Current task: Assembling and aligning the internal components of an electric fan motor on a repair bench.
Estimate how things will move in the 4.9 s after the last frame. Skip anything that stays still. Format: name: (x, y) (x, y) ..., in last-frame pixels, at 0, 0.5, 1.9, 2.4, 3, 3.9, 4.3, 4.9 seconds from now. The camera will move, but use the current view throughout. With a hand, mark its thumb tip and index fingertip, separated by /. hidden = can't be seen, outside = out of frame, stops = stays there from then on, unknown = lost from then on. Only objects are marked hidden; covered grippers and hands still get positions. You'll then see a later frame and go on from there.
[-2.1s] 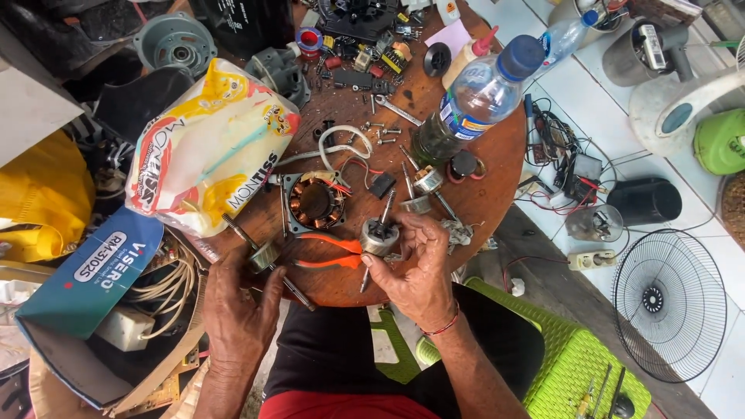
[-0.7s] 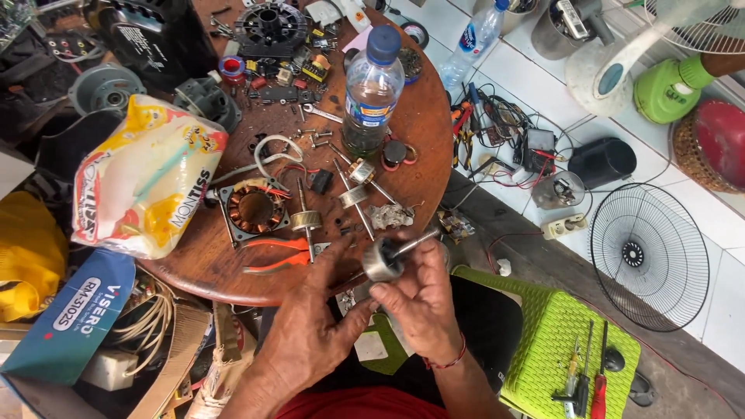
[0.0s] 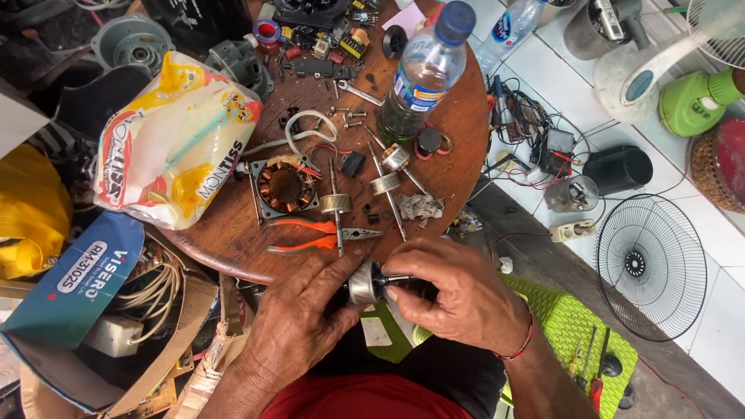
large metal fan rotor with shaft: (362, 283) (352, 280) (337, 290) (278, 289) hidden hidden hidden hidden
black plastic rotor collar: (378, 280) (367, 277) (351, 286) (283, 282) hidden hidden hidden hidden
left hand: (361, 306)/(356, 254) (352, 302)/(347, 254) (344, 319)/(334, 266) (291, 309)/(275, 271) unknown
right hand: (391, 288)/(386, 274) (374, 286)/(366, 269) (366, 295)/(363, 272) (406, 216)/(399, 209) (489, 241)/(480, 234) (481, 181)/(481, 183) (529, 157)/(528, 159) (637, 266)/(627, 276)

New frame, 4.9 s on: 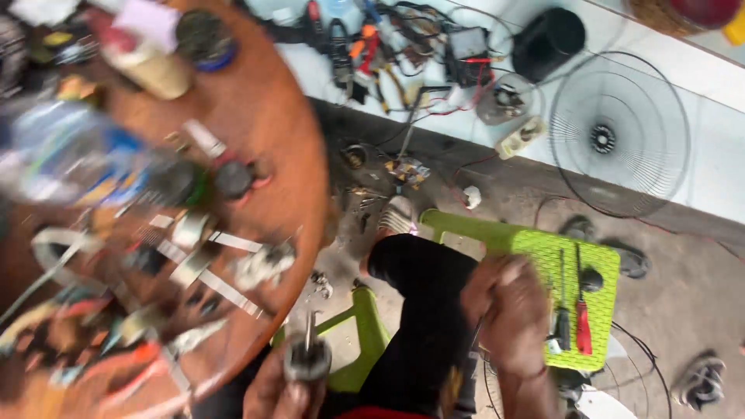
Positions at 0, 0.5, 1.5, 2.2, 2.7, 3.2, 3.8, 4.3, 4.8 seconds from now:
thin metal file tool: (477, 334) (413, 371) outside outside outside outside outside outside hidden
right hand: (524, 267)/(522, 276) outside outside outside outside outside outside outside outside

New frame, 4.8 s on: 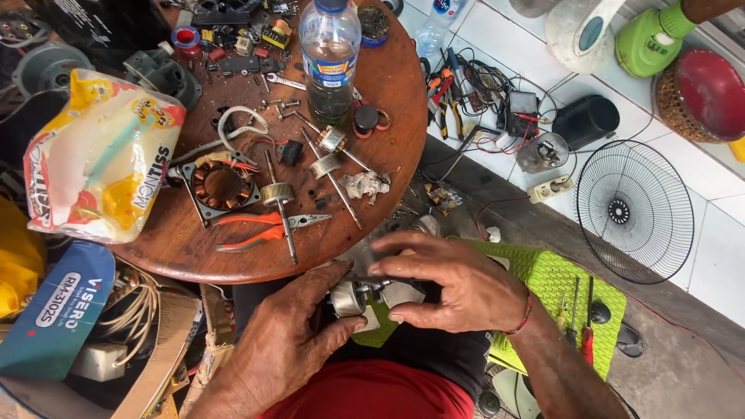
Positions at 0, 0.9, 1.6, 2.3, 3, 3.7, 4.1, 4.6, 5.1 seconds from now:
large metal fan rotor with shaft: (346, 298) (346, 301) (274, 268) (226, 159) (210, 108) (197, 68) stops
brass-tinted fan rotor with shaft: (277, 193) (277, 193) (277, 193) (277, 193) (277, 193) (283, 198) (286, 220) (293, 247) (298, 255)
black plastic rotor collar: (372, 287) (375, 292) (394, 251) (385, 254) (385, 262) (395, 250) (372, 199) (356, 226) (358, 232)
thin metal file tool: hidden hidden (384, 220) (389, 239) (385, 248) (389, 229) (364, 168) (354, 188) (352, 194)
left hand: (360, 325)/(346, 264) (354, 327)/(352, 271) (284, 292)/(272, 238) (240, 175)/(211, 148) (243, 96)/(228, 75) (302, 200)/(270, 205) (303, 236)/(275, 203) (307, 268)/(291, 230) (312, 274)/(298, 241)
right hand: (391, 316)/(372, 270) (369, 306)/(370, 290) (378, 265)/(382, 254) (372, 273)/(374, 261) (367, 281)/(368, 266) (376, 267)/(391, 255) (350, 226)/(366, 209) (349, 255)/(349, 229) (350, 260)/(354, 231)

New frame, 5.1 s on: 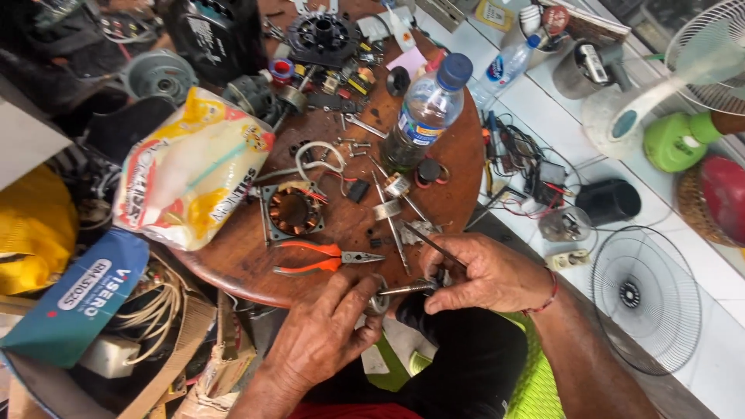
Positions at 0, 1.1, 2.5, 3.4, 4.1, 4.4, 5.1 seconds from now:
brass-tinted fan rotor with shaft: (375, 294) (378, 295) (381, 302) (373, 300) (370, 301) (330, 291) (311, 293)
black plastic rotor collar: (435, 283) (420, 282) (428, 291) (384, 296) (370, 298) (330, 284) (309, 284)
thin metal file tool: (435, 246) (442, 248) (452, 281) (442, 279) (457, 303) (463, 261) (430, 208)
left hand: (378, 314)/(376, 280) (381, 316)/(374, 277) (388, 328)/(378, 288) (387, 324)/(370, 275) (376, 330)/(357, 279) (336, 314)/(320, 270) (304, 309)/(303, 277)
right hand: (425, 310)/(430, 281) (414, 297)/(408, 270) (435, 300)/(430, 284) (446, 297)/(443, 253) (426, 320)/(413, 311) (445, 286)/(442, 277) (438, 215)/(435, 203)

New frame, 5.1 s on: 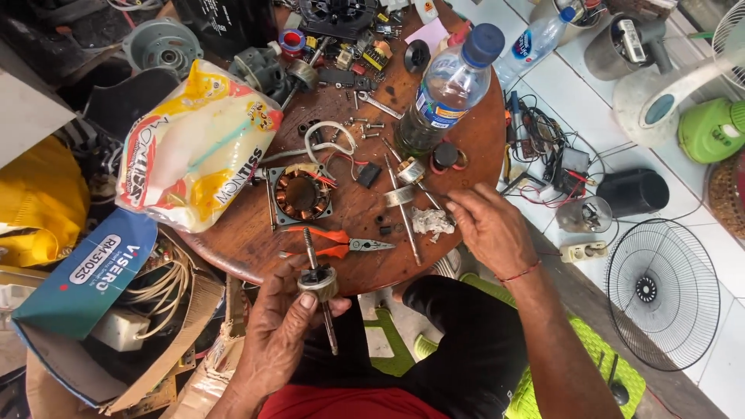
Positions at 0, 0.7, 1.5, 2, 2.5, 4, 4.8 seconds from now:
large metal fan rotor with shaft: (303, 73) (303, 73) (303, 73) (303, 73) (303, 73) hidden (261, 82)
brass-tinted fan rotor with shaft: (318, 284) (310, 281) (366, 273) (370, 295) (368, 300) (382, 244) (363, 223)
black plastic rotor collar: (315, 275) (310, 274) (360, 263) (357, 284) (354, 289) (372, 235) hidden
thin metal file tool: (446, 198) (435, 244) (421, 304) (446, 312) (421, 333) hidden hidden
left hand: (309, 300)/(310, 267) (306, 297)/(305, 263) (335, 272)/(343, 264) (345, 289)/(359, 268) (339, 288)/(348, 275) (303, 78)/(291, 74) (272, 92)/(253, 69)
right hand: (454, 206)/(451, 192) (415, 212)/(412, 193) (398, 322)/(390, 313) (419, 330)/(410, 319) (403, 344)/(401, 321) (391, 281)/(392, 270) (375, 265)/(386, 245)

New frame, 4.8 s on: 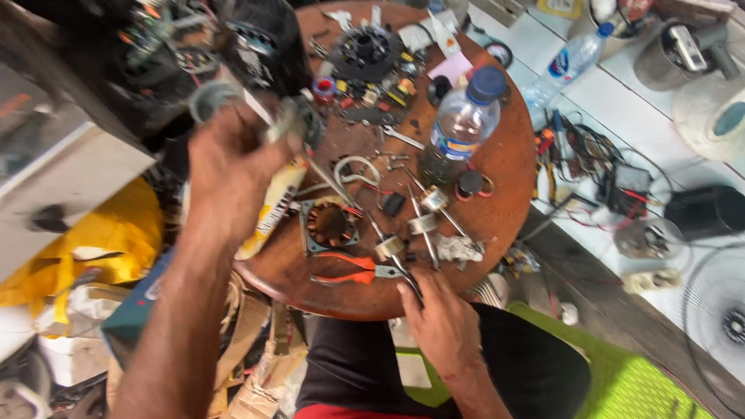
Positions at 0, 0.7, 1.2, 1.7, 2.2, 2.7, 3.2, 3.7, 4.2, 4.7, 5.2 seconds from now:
large metal fan rotor with shaft: (291, 130) (343, 280) (388, 306) (401, 339) (378, 337) (359, 334) (362, 343) (365, 331) (374, 330) (370, 334) (383, 348)
thin metal file tool: hidden hidden (530, 291) (544, 299) (433, 334) (401, 344) (393, 352) (393, 336) (396, 332) (419, 329) (445, 326)
left hand: (301, 137)/(286, 119) (349, 309)/(333, 266) (396, 359)/(374, 290) (414, 378)/(418, 314) (380, 357)/(389, 312) (366, 356)/(371, 308) (388, 371)/(378, 313) (390, 351)/(376, 306) (399, 346)/(384, 302) (394, 352)/(376, 308) (410, 380)/(386, 307)
right hand: (402, 289)/(413, 270) (444, 337)/(444, 294) (484, 298)/(466, 296) (483, 312)/(468, 311) (451, 362)/(439, 327) (444, 387)/(417, 346) (442, 390)/(403, 349) (433, 375)/(408, 335) (432, 369)/(410, 330) (424, 379)/(423, 339) (413, 363)/(405, 329)

